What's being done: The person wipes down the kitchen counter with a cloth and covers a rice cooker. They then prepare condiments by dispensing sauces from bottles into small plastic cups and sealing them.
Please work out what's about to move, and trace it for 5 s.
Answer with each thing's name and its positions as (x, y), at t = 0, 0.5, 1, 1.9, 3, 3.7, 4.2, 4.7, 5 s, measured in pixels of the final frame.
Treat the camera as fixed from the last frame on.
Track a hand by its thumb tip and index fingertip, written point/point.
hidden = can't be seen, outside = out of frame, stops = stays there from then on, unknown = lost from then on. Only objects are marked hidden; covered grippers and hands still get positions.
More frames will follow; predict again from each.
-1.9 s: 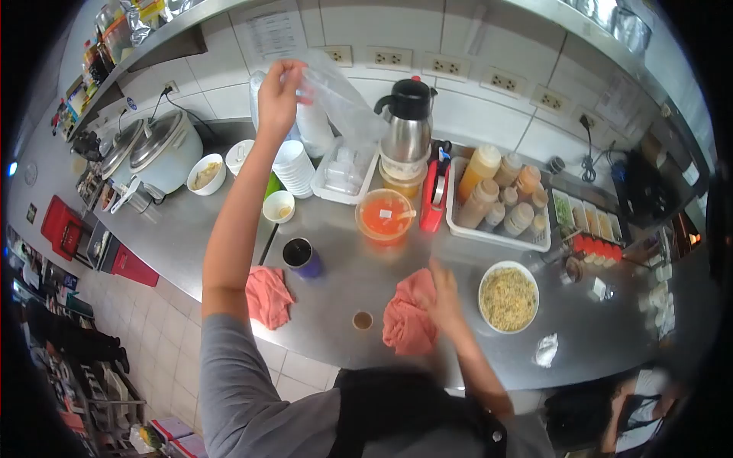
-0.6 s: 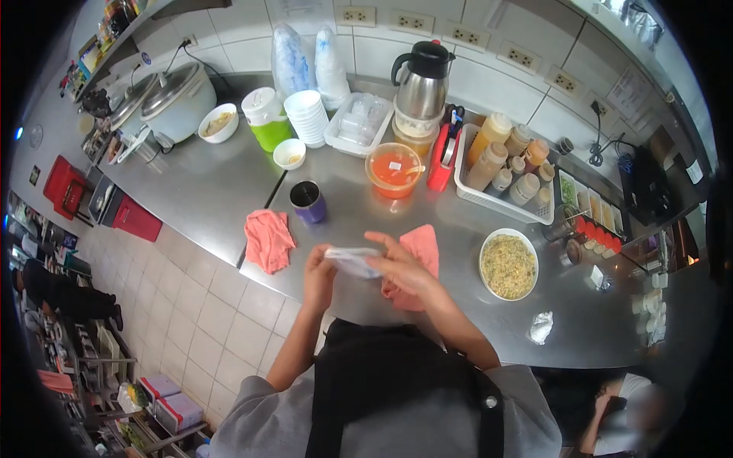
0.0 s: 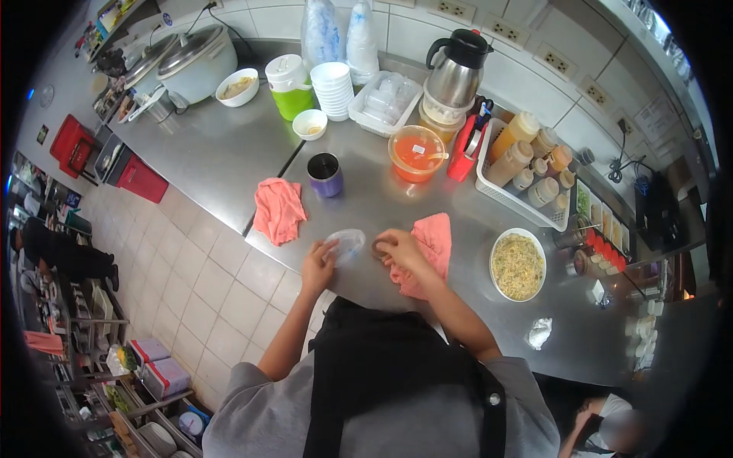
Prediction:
clear plastic bag: (345, 245) (368, 250) (382, 258) (516, 315) (503, 341) (520, 352) (527, 339) (487, 289) (480, 302)
left hand: (332, 254)/(336, 241) (365, 265)/(362, 244) (351, 259)/(350, 230) (499, 335)/(501, 319) (503, 343)/(500, 335) (497, 360)/(502, 348) (512, 347)/(505, 339) (496, 274)/(499, 278) (481, 294)/(476, 294)
right hand: (377, 246)/(376, 240) (370, 251)/(381, 238) (383, 265)/(383, 261) (529, 333)/(545, 306) (510, 338)/(509, 325) (531, 359)/(527, 350) (549, 341)/(547, 333) (474, 312)/(463, 316) (478, 331)/(476, 325)

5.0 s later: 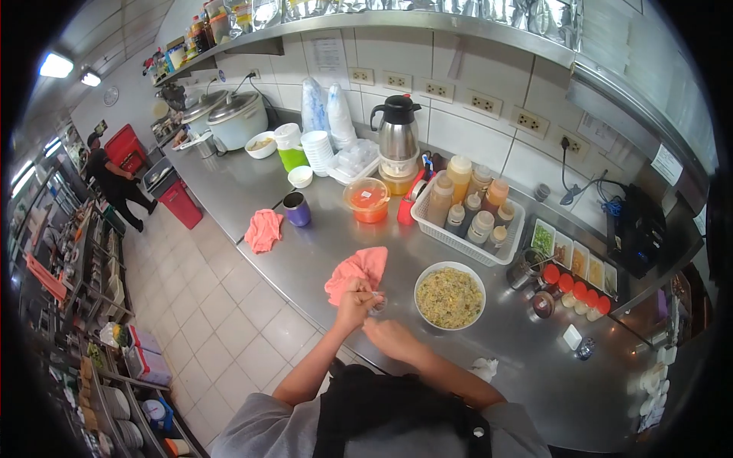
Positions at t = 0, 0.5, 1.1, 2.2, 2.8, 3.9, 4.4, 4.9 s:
clear plastic bag: (374, 302) (389, 308) (366, 308) (375, 314) (380, 311) (397, 286) stops
empty clear sauce cup with hinged lid: hidden hidden hidden hidden hidden hidden (341, 146) (331, 225)
left hand: (380, 299)/(378, 300) (381, 310)/(387, 303) (355, 309)/(358, 300) (366, 315)/(368, 301) (378, 320)/(380, 312) (354, 158)/(353, 155) (340, 137)/(340, 137) (325, 209)/(334, 212)
right hand: (367, 327)/(371, 325) (394, 299)/(396, 293) (364, 306)/(364, 288) (374, 309)/(371, 306) (387, 311)/(387, 306) (401, 296)/(406, 286) (406, 287)/(409, 283) (456, 183)/(467, 175)

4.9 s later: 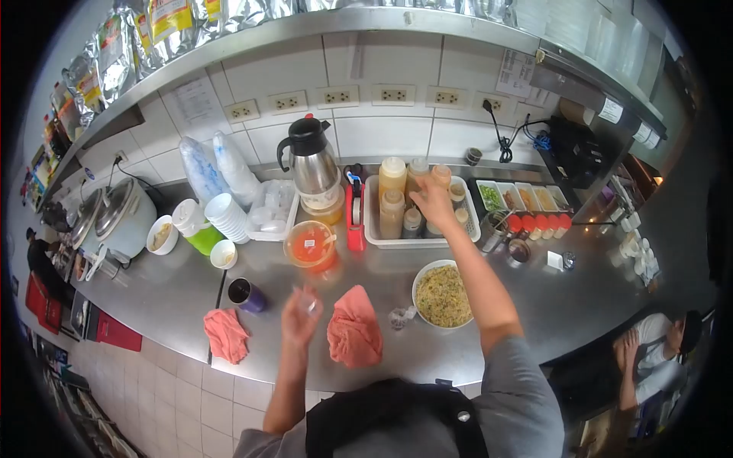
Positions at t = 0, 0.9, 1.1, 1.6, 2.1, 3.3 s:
empty clear sauce cup with hinged lid: (308, 303) (357, 359) (376, 353) (407, 347) (437, 339) (476, 318)
large squeeze bottle of yellow-orange sauce: (392, 180) (458, 134) (514, 181) (531, 282) (533, 283) (545, 279)
left hand: (291, 290)/(300, 287) (339, 352)/(362, 340) (360, 347)/(385, 339) (409, 351)/(410, 333) (457, 348)/(444, 319) (489, 321)/(480, 290)
right hand: (412, 193)/(417, 180) (459, 132)/(495, 90) (536, 167)/(567, 127) (569, 255)/(556, 246) (539, 273)/(561, 259) (553, 284)/(543, 276)

